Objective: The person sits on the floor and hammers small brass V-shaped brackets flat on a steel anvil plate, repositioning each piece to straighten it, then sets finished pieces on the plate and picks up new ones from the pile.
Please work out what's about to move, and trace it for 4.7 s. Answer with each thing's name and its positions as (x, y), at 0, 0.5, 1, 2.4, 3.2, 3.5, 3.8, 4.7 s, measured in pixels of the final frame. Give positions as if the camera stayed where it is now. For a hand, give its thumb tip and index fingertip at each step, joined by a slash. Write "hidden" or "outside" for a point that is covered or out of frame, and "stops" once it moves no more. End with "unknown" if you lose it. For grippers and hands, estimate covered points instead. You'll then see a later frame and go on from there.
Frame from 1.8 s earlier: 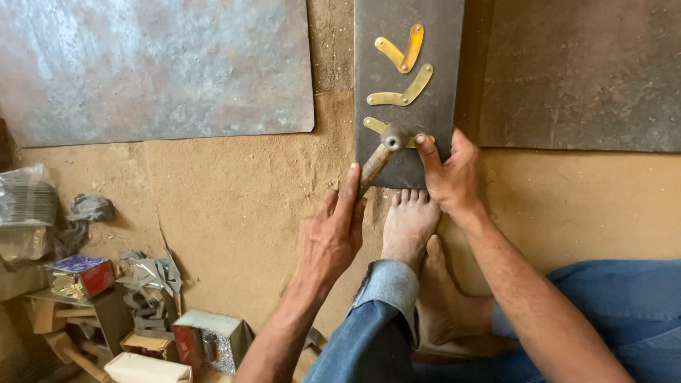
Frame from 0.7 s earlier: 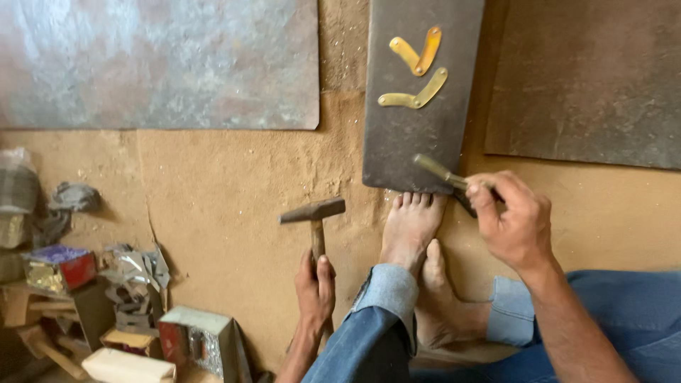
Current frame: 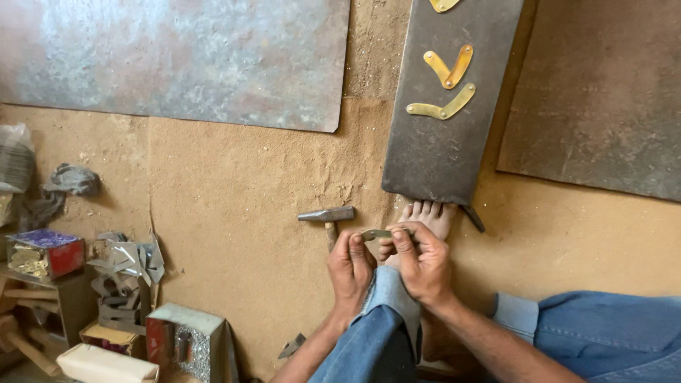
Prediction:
wooden-handled hammer: (332, 233) (332, 233) (332, 233) (332, 248) (398, 199) (406, 182) (406, 191) (331, 220)
dull brass hinged bracket: (378, 234) (383, 255) (291, 191) (284, 200) stops
dull brass hinged bracket: (443, 110) (443, 110) (443, 110) (443, 158) (432, 153) (433, 154) (432, 141) (457, 199)
left hand: (360, 235)/(368, 241) (367, 256)/(366, 254) (286, 209)/(285, 211) (339, 262)/(330, 247) (366, 243)/(359, 205) (368, 234)/(362, 196) (367, 234)/(364, 200) (342, 247)/(324, 221)
right hand: (398, 233)/(391, 231) (392, 247)/(393, 239) (466, 107)/(501, 95) (453, 156)/(464, 147) (442, 146)/(445, 150) (442, 147)/(444, 150) (442, 146)/(444, 150) (466, 202)/(472, 196)

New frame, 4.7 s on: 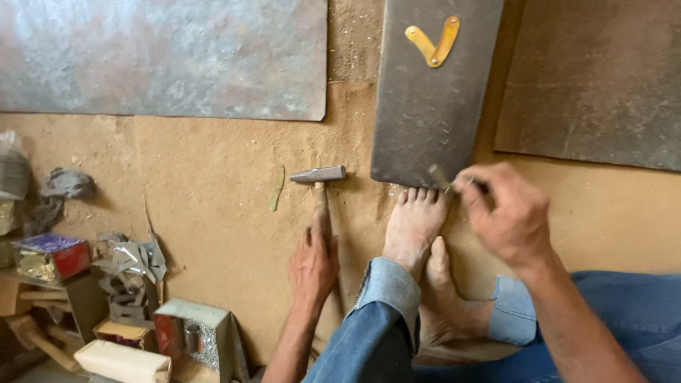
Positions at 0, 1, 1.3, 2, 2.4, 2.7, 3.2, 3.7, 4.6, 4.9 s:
wooden-handled hammer: (322, 210) (326, 205) (326, 205) (326, 205) (326, 205) (326, 205) (326, 205) (323, 211) (368, 165) (374, 159)
dull brass hinged bracket: (447, 182) (363, 226) (282, 183) (281, 195) stops
orange-tinted brass hinged bracket: (434, 53) (434, 53) (434, 53) (411, 247) (395, 209) (402, 205) (407, 179) (417, 129) (415, 133) (413, 135)
left hand: (338, 235)/(319, 209) (355, 238)/(358, 235) (282, 201)/(280, 195) (403, 248)/(390, 229) (385, 219)/(392, 217) (387, 222)/(390, 219) (366, 209)/(369, 196) (335, 240)/(326, 217) (349, 230)/(339, 194) (343, 222)/(334, 185)
right hand: (460, 183)/(466, 176) (381, 213)/(389, 199) (466, 22)/outside (431, 230)/(435, 220) (424, 210)/(424, 203) (433, 193)/(432, 190) (438, 166)/(438, 162) (448, 114)/(476, 94) (429, 117)/(440, 110) (430, 116)/(441, 109)

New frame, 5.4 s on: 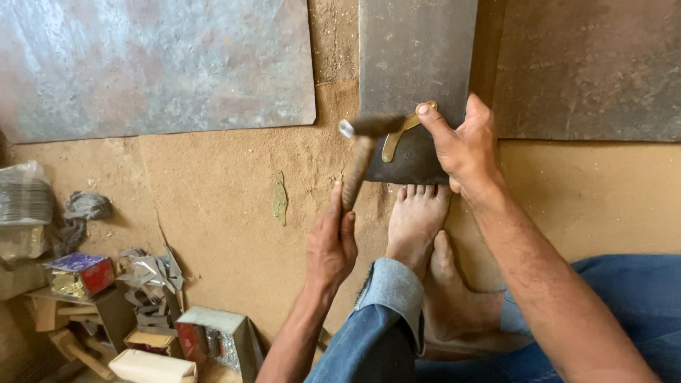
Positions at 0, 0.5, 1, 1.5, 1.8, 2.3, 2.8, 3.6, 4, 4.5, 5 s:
wooden-handled hammer: (356, 172) (319, 188) (330, 203) (330, 203) (342, 205) (358, 188) (371, 171) (338, 199) (338, 199) (338, 199) (326, 216)
orange-tinted brass hinged bracket: (399, 129) (460, 117) (396, 221) (384, 190) (408, 128) (412, 127) (429, 113) (400, 221) (354, 210) (286, 207) (286, 207)
yellow brass hinged bracket: outside outside outside outside outside outside outside outside outside outside (402, 125)
left hand: (350, 217)/(336, 186) (328, 226)/(317, 201) (394, 237)/(393, 237) (368, 215)/(366, 201) (352, 225)/(335, 204) (355, 218)/(335, 181) (354, 201)/(345, 170) (399, 235)/(396, 236) (346, 222)/(353, 222) (341, 220)/(322, 201) (340, 242)/(320, 214)
right hand: (421, 107)/(433, 96) (488, 107)/(496, 98) (396, 216)/(397, 201) (406, 177)/(408, 173) (441, 109)/(478, 73) (424, 116)/(433, 122) (422, 116)/(429, 121) (405, 210)/(403, 199) (366, 197)/(369, 181) outside (421, 106)/(440, 96)

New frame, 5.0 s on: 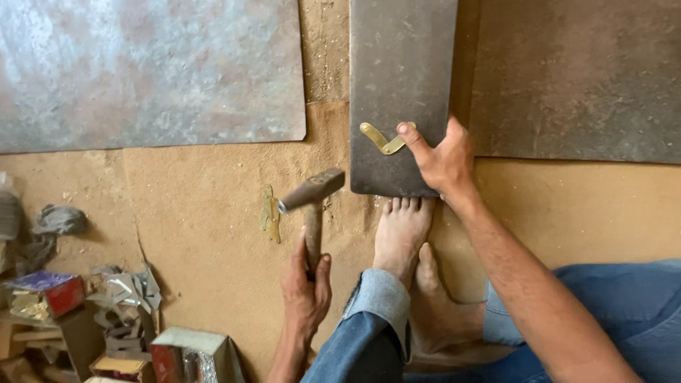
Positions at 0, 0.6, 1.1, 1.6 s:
wooden-handled hammer: (313, 229) (353, 206) (338, 212) (358, 183)
yellow brass hinged bracket: (386, 143) (374, 142) (383, 147) (370, 136)
left hand: (326, 255)/(307, 228) (346, 235)/(331, 197) (342, 232)/(325, 201) (339, 231)/(333, 193)
right hand: (404, 126)/(421, 117) (397, 129)/(412, 130) stops

